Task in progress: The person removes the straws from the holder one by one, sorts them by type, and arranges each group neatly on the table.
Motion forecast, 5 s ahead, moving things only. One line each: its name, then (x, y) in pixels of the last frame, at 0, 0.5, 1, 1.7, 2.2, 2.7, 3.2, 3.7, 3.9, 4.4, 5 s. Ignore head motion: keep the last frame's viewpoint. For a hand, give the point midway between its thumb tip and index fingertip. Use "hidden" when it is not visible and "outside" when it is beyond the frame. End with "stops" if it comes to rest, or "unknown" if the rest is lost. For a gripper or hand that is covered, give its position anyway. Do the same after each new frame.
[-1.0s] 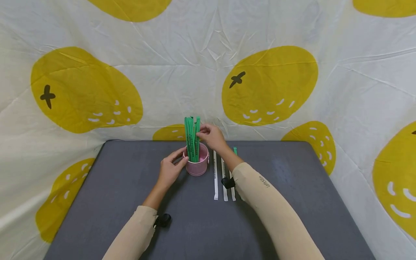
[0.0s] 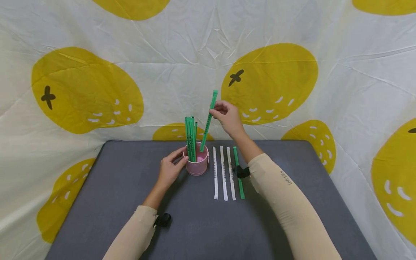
green wrapped straw: (209, 121) (233, 116) (247, 130) (256, 163) (250, 169) (246, 181) (245, 183) (244, 179) (244, 179) (242, 197) (242, 192)
right hand: (215, 108) (238, 101) (251, 112) (256, 140) (252, 150) (250, 156) (250, 158) (250, 158) (250, 158) (250, 160) (250, 161)

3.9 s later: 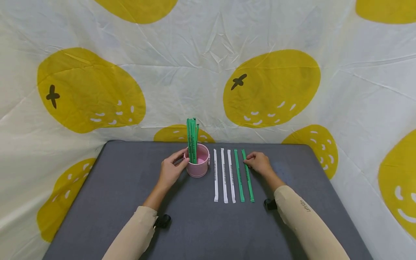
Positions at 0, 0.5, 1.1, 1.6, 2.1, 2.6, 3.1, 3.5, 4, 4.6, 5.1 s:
green wrapped straw: (248, 176) (247, 193) (246, 188) (242, 209) stops
green wrapped straw: hidden hidden hidden hidden hidden hidden hidden (196, 145) (198, 144) (204, 138) (222, 125)
right hand: (250, 161) (250, 163) (251, 164) (250, 162) (234, 148) (211, 139) (199, 136) (199, 136) (202, 132) (210, 120) (234, 106)

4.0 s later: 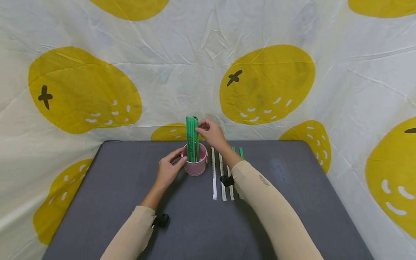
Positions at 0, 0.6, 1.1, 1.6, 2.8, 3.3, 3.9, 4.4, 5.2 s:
green wrapped straw: (197, 139) (203, 135) (223, 121) (244, 126) (257, 166) (256, 174) stops
right hand: (200, 128) (208, 115) (230, 100) (253, 105) (262, 143) (259, 152) stops

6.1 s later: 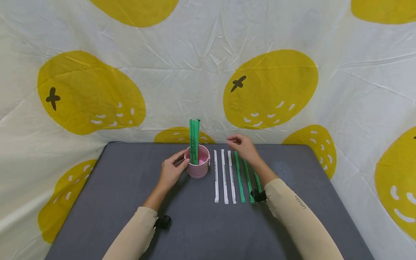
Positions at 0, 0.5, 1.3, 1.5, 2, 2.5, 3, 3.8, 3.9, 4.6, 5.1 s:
green wrapped straw: hidden hidden (197, 141) (197, 141) (199, 140) (204, 136) (215, 124) (251, 127) (256, 130) (271, 154) (271, 168)
right hand: (231, 142) (212, 137) (202, 130) (201, 131) (202, 128) (208, 119) (222, 106) (259, 108) (262, 111) (276, 132) (272, 147)

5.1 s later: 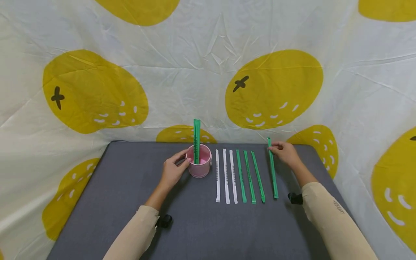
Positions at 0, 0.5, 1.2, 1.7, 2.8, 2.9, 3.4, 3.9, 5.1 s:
green wrapped straw: (272, 168) (269, 174) (268, 176) (268, 176) (266, 177) (266, 176) (266, 176) (262, 170) (262, 170)
right hand: (274, 147) (270, 154) (268, 157) (267, 158) (267, 159) (267, 159) (268, 159) (262, 150) (211, 137)

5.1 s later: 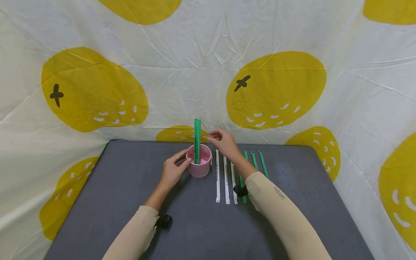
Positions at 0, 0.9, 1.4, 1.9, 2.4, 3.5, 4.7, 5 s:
green wrapped straw: hidden (197, 142) (200, 142) (203, 138) (214, 126) (261, 140) (276, 171) (276, 174)
right hand: (212, 136) (200, 136) (202, 134) (205, 128) (219, 111) (270, 124) (278, 155) (278, 158)

